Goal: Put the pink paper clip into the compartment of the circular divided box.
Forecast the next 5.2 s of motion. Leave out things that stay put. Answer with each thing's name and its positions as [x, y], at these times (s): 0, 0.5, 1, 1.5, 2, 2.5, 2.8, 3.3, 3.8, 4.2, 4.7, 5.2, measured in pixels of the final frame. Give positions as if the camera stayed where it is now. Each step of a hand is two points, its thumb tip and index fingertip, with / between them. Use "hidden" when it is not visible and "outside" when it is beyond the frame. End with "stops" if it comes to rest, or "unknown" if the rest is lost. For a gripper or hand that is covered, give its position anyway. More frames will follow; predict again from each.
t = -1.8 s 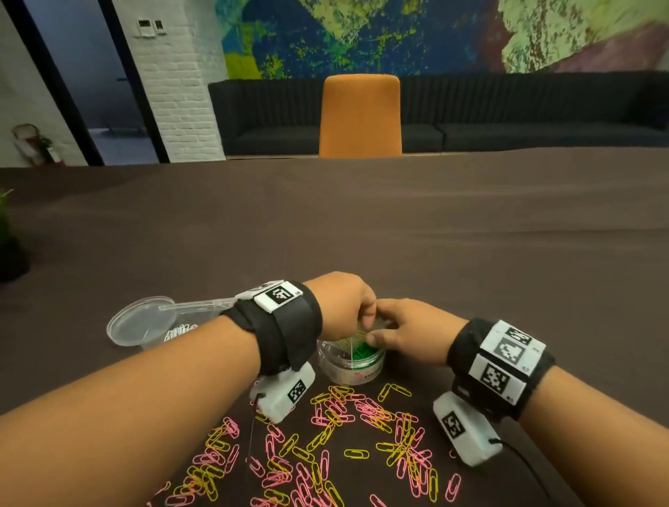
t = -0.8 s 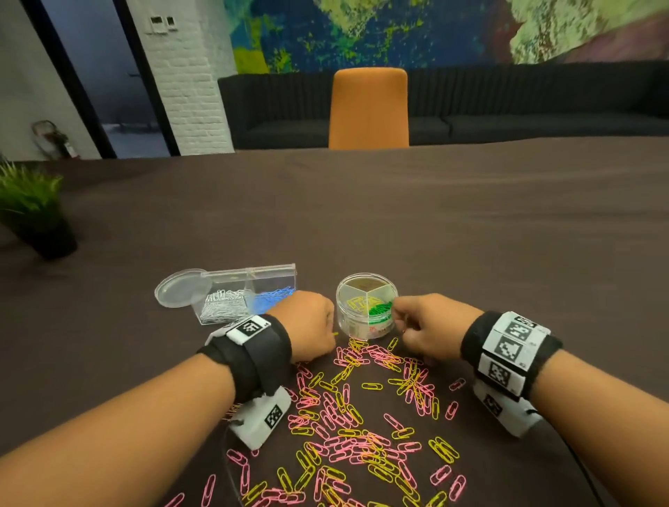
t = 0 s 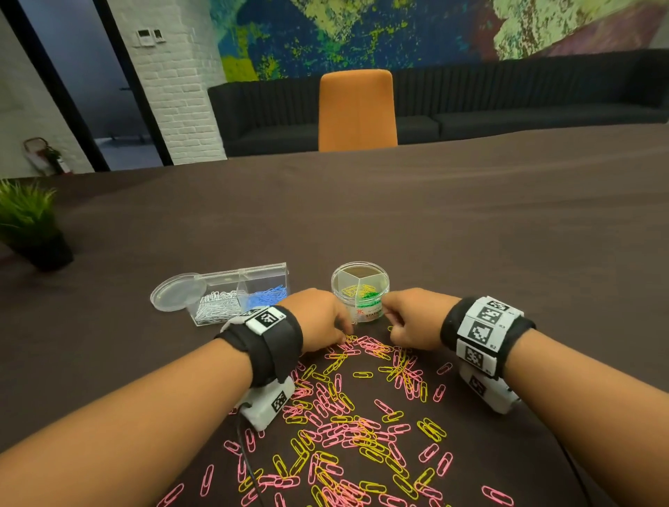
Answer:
yellow paper clip: [349, 339] [333, 315] [325, 321] [317, 310] [307, 300] [298, 289] hidden hidden hidden hidden hidden hidden
left hand: [347, 335]/[356, 331] [331, 323]/[328, 321] [320, 327]/[325, 321] [312, 322]/[329, 323] [342, 330]/[344, 332] [306, 288]/[294, 288] [329, 262]/[333, 265] [360, 262]/[377, 265] [340, 269]/[341, 265] [333, 270]/[348, 267] [327, 279]/[354, 264] [336, 273]/[348, 256]
right hand: [393, 328]/[392, 326] [385, 341]/[388, 339] [380, 341]/[386, 339] [385, 335]/[390, 329] [385, 342]/[389, 323] [402, 308]/[395, 318] [377, 323]/[394, 325] [376, 328]/[384, 328] [394, 331]/[396, 331] [400, 329]/[410, 328] [364, 276]/[358, 274] [381, 271]/[357, 277]

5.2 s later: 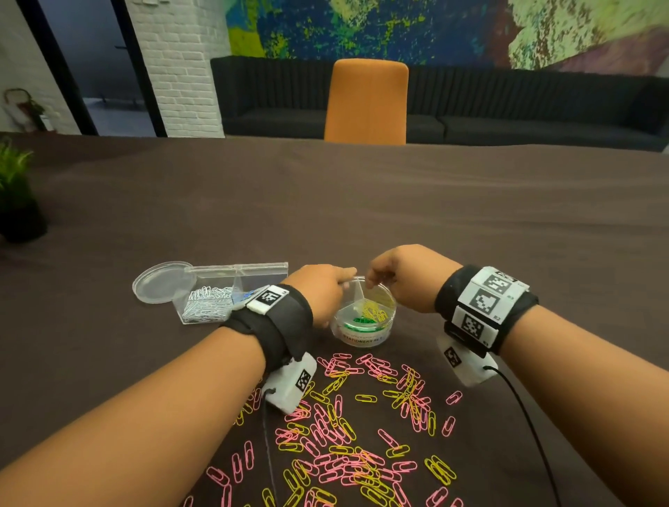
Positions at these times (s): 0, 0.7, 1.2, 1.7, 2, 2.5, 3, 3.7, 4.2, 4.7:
yellow paper clip: [366, 398] [366, 398] [366, 398] [366, 398] [366, 398] [366, 398] [366, 398] [342, 343] hidden hidden
left hand: [343, 281]/[357, 262] [336, 315]/[338, 319] [322, 368]/[332, 372] [330, 384]/[317, 387] [317, 364]/[329, 356] [346, 378]/[316, 376] [325, 345]/[336, 344] [346, 327]/[333, 337] [376, 280]/[381, 284] [352, 279]/[382, 269]
right hand: [393, 285]/[367, 288] [406, 353]/[395, 357] [421, 360]/[414, 363] [405, 382]/[407, 386] [418, 380]/[425, 378] [382, 373]/[385, 371] [392, 351]/[377, 353] [381, 287]/[377, 292] [419, 294]/[395, 285] [399, 404]/[377, 393]

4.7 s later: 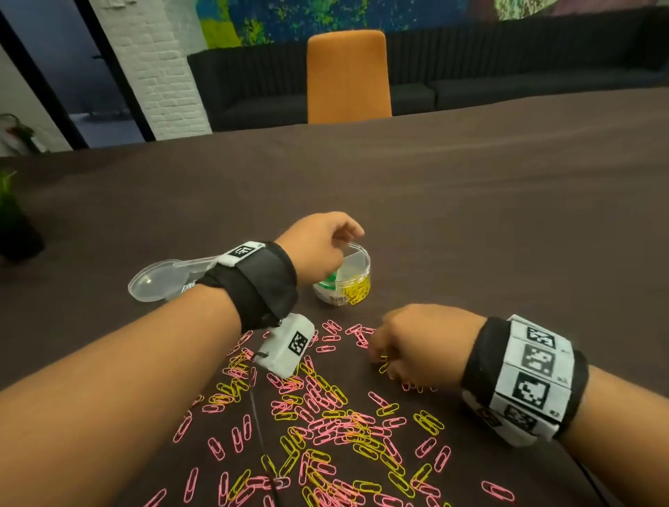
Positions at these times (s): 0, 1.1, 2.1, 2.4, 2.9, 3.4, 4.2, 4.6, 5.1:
yellow paper clip: hidden [390, 387] [390, 387] [390, 387] [406, 360] [394, 346] [378, 325] hidden hidden
left hand: [332, 253]/[360, 240] [364, 348]/[357, 350] [353, 353]/[368, 340] [355, 336]/[358, 357] [342, 418]/[341, 402] [302, 393]/[298, 399] [336, 308]/[331, 316] [326, 255]/[323, 263] [332, 254]/[329, 260]
right hand: [386, 366]/[366, 359] [412, 391]/[423, 373] [408, 358]/[411, 368] [402, 377]/[386, 368] [416, 354]/[421, 352] [453, 343]/[445, 337] [391, 323]/[398, 321] [352, 259]/[347, 260] [357, 252]/[342, 254]

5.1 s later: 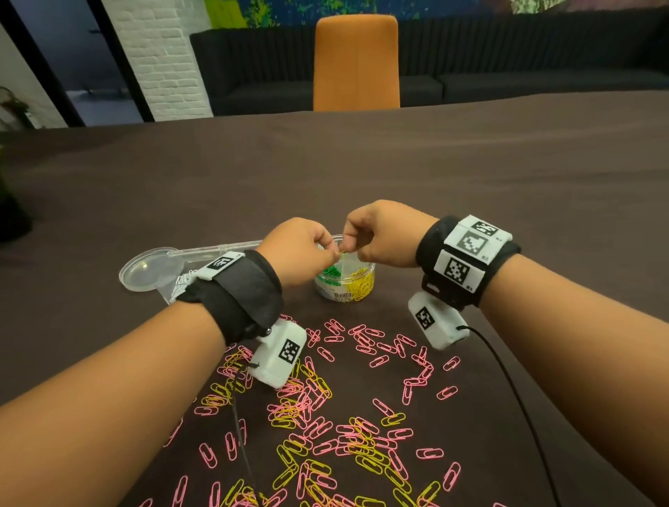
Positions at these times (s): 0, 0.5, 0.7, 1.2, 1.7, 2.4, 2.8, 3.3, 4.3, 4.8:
small bunch of yellow paper clips: outside outside outside outside outside hidden hidden [518, 496] [365, 425] [440, 372]
left hand: [338, 250]/[334, 256] [349, 258]/[364, 249] [347, 261]/[365, 253] [359, 444]/[362, 437] [387, 504]/[383, 483] [366, 454]/[386, 458] [373, 476]/[373, 452] [356, 455]/[355, 442] [318, 466]/[316, 453] [309, 444]/[299, 451]
right hand: [365, 249]/[349, 250] [446, 361]/[448, 350] [488, 397]/[485, 375] [486, 501]/[477, 486] outside outside outside outside [361, 455]/[371, 458] [425, 365]/[420, 369]

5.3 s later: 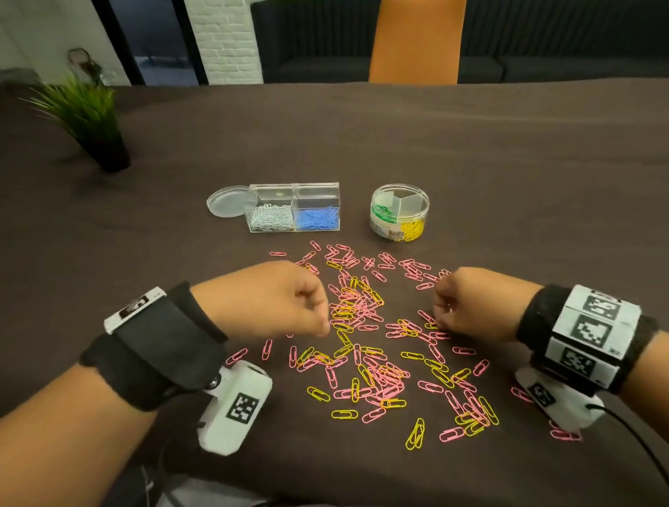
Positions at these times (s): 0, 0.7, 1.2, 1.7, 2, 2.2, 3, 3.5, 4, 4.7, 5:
yellow paper clip: hidden hidden hidden hidden hidden hidden [316, 290] [354, 221] hidden hidden hidden
left hand: [329, 325]/[323, 322] [314, 325]/[300, 323] [297, 304]/[304, 290] [318, 345]/[322, 344] [322, 335]/[321, 341] [324, 331]/[318, 343] [310, 289]/[305, 295] [342, 222]/[342, 228] [383, 191]/[380, 196] [411, 192]/[430, 193] [405, 189]/[430, 192]
right hand: [433, 313]/[437, 317] [449, 326]/[450, 330] [457, 255]/[441, 240] [338, 351]/[343, 336] [336, 353]/[327, 332] [335, 354]/[318, 332] [394, 221]/[397, 217] [396, 181]/[399, 189] [416, 182]/[405, 180] [438, 209]/[425, 198] [443, 210]/[425, 198]

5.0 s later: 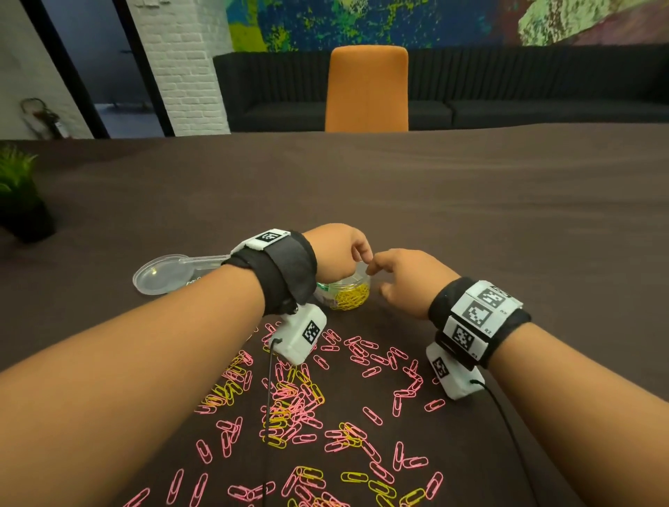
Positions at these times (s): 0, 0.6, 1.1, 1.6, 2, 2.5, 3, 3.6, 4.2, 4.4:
left hand: [343, 262]/[371, 262] [229, 330]/[235, 331] [214, 340]/[240, 341] [221, 360]/[223, 351] [209, 350]/[206, 353] [215, 359]/[213, 355] [215, 373]/[214, 369] [207, 364]/[205, 367] [214, 346]/[218, 353] [223, 357]/[229, 357]
right hand: [384, 283]/[366, 269] [312, 328]/[305, 330] [285, 372]/[278, 370] [295, 365]/[285, 368] [304, 342]/[292, 355] [293, 364]/[295, 363] [261, 354]/[274, 344] [266, 352]/[276, 353] [235, 354]/[256, 353] [255, 358]/[273, 346]

